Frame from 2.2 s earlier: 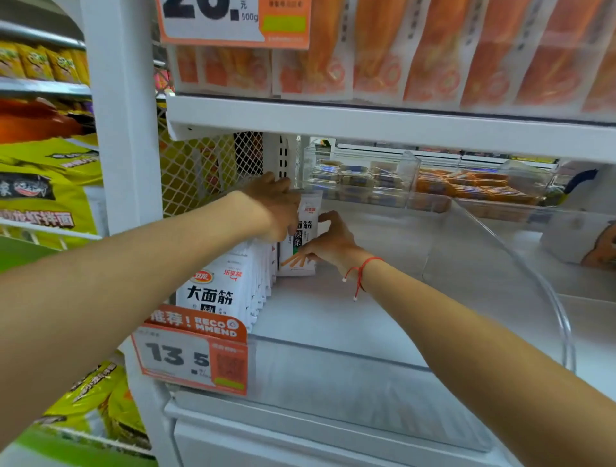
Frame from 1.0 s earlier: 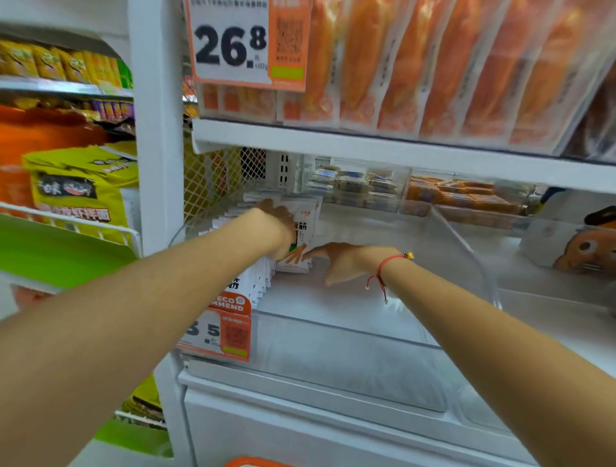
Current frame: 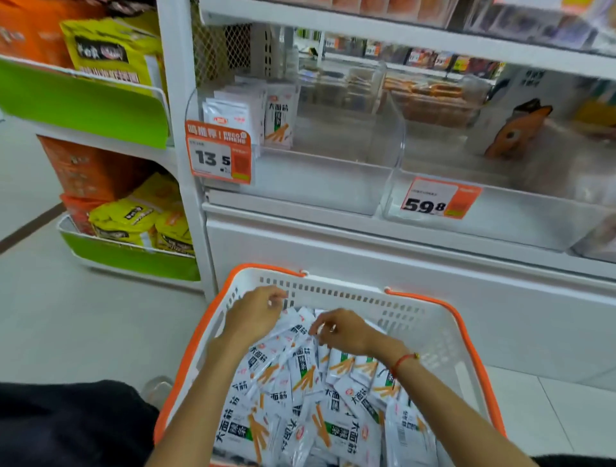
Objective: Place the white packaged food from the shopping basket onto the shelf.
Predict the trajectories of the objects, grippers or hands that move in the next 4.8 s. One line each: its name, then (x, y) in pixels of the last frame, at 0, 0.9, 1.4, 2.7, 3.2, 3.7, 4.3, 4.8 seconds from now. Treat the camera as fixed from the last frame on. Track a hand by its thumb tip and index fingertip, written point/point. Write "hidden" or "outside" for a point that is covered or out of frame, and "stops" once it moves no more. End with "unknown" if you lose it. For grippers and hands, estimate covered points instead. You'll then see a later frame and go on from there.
bunch of white snack packets: hidden (258, 309) (317, 329) (287, 334) (309, 339) (278, 323) (290, 341) (303, 322)
left hand: (279, 297)/(288, 293) (248, 314)/(247, 313) (294, 328)/(292, 326) (281, 327)/(287, 331) (303, 325)/(314, 334) (281, 312)/(283, 316) (290, 334)/(286, 334) (298, 313)/(312, 314)
right hand: (323, 332)/(310, 334) (294, 327)/(301, 345) (333, 318)/(335, 315) (356, 359)/(364, 360) (319, 320)/(317, 319) (320, 362)/(338, 346) (318, 329)/(311, 318) (300, 322)/(295, 321)

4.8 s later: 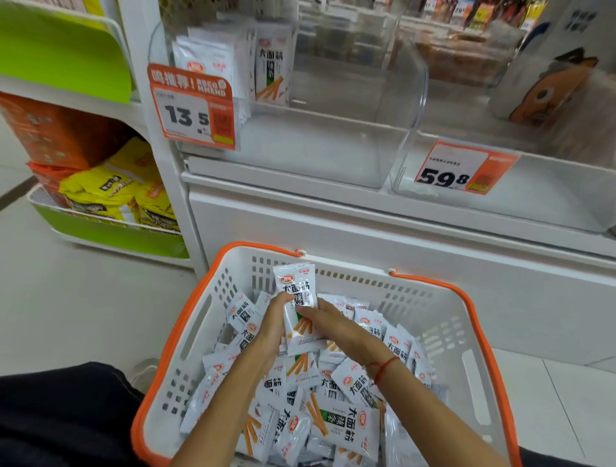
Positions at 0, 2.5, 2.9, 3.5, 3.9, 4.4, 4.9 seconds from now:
bunch of white snack packets: (298, 306) (273, 88) (270, 92) (272, 86) (270, 82) stops
right hand: (295, 306)/(290, 305) (271, 96)/(283, 73) (290, 90)/(291, 72) (296, 109)/(279, 99) (330, 71)/(318, 75) (349, 299)/(335, 298) (292, 353)/(311, 340)

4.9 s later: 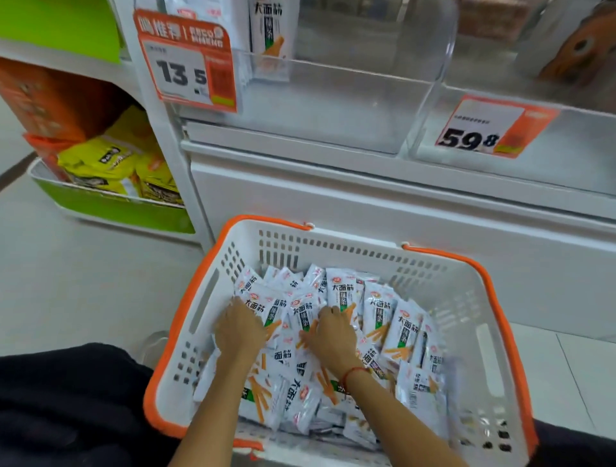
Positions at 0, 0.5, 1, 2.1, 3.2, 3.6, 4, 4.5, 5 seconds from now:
bunch of white snack packets: (262, 306) (276, 274) (304, 297) (303, 293) (317, 303) (309, 302) (271, 288) (327, 308) (324, 304)
left hand: (258, 316)/(239, 301) (269, 260)/(265, 254) (305, 293)/(312, 293) (296, 286)/(294, 284) (300, 291)/(312, 300) (307, 301)/(311, 297) (270, 287)/(277, 277) (313, 304)/(324, 310) (325, 289)/(334, 298)
right hand: (302, 328)/(321, 315) (343, 277)/(343, 282) (313, 301)/(318, 296) (308, 301)/(319, 290) (320, 287)/(322, 283) (326, 278)/(335, 274) (339, 348)/(348, 339) (324, 280)/(326, 267) (324, 267)/(335, 243)

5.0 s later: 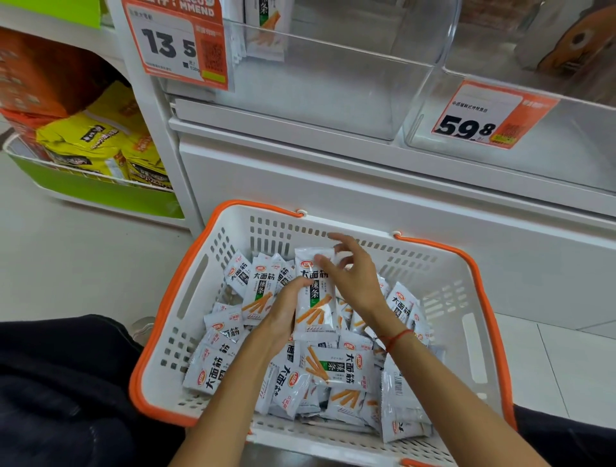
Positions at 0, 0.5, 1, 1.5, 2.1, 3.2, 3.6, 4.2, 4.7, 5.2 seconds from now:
bunch of white snack packets: (315, 292) (303, 217) outside outside (263, 16) (259, 23) (261, 15) stops
left hand: (317, 276)/(325, 286) (298, 219)/(300, 199) outside outside outside (242, 4)/(262, 6) outside (288, 204)/(299, 198) (291, 361)/(295, 332) (287, 345)/(288, 333)
right hand: (316, 255)/(327, 231) (303, 235)/(300, 185) outside outside (258, 24)/(289, 2) (267, 47)/(277, 40) outside (342, 230)/(329, 232) (324, 375)/(322, 330) (342, 341)/(347, 335)

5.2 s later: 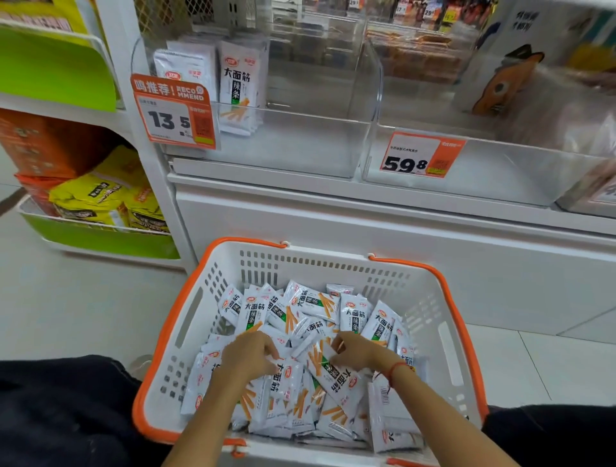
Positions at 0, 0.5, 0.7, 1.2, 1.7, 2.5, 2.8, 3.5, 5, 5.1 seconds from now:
bunch of white snack packets: (281, 377) (275, 319) (272, 319) (281, 302) (228, 299) (255, 315) (275, 315) (243, 302) (281, 211) (275, 184)
left hand: (279, 367)/(280, 355) (277, 318)/(269, 317) (266, 305)/(270, 311) (276, 302)/(282, 303) (226, 297)/(237, 289) (258, 304)/(250, 309) (265, 305)/(276, 306) (239, 298)/(247, 292) (279, 223)/(273, 217) (278, 202)/(274, 176)
right hand: (330, 358)/(334, 352) (331, 314)/(328, 308) (329, 287)/(331, 278) (297, 308)/(306, 290) (271, 368)/(280, 366) (305, 291)/(299, 287) (284, 313)/(291, 303) (285, 363)/(296, 361) (284, 222)/(283, 178) (284, 194)/(284, 156)

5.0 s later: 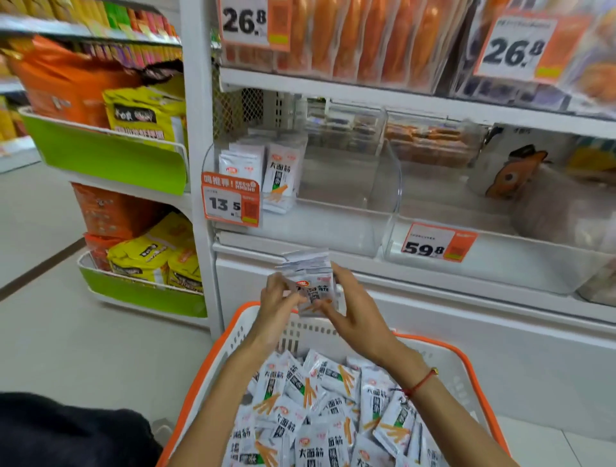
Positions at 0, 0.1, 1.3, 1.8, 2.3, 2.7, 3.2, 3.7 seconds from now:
bunch of white snack packets: (310, 283) (307, 260) (278, 182) (282, 188) (280, 190) (276, 182) stops
left hand: (309, 296)/(304, 291) (310, 279)/(308, 256) (271, 181)/(265, 145) (269, 184)/(283, 138) (267, 162)/(273, 131) (293, 195)/(296, 185) (293, 369)/(301, 364) (317, 465)/(301, 424)
right hand: (314, 297)/(316, 259) (317, 273)/(319, 242) (274, 194)/(291, 184) (270, 198)/(279, 188) (287, 184)/(293, 169) (317, 214)/(312, 216) (337, 382)/(332, 379) (320, 460)/(339, 416)

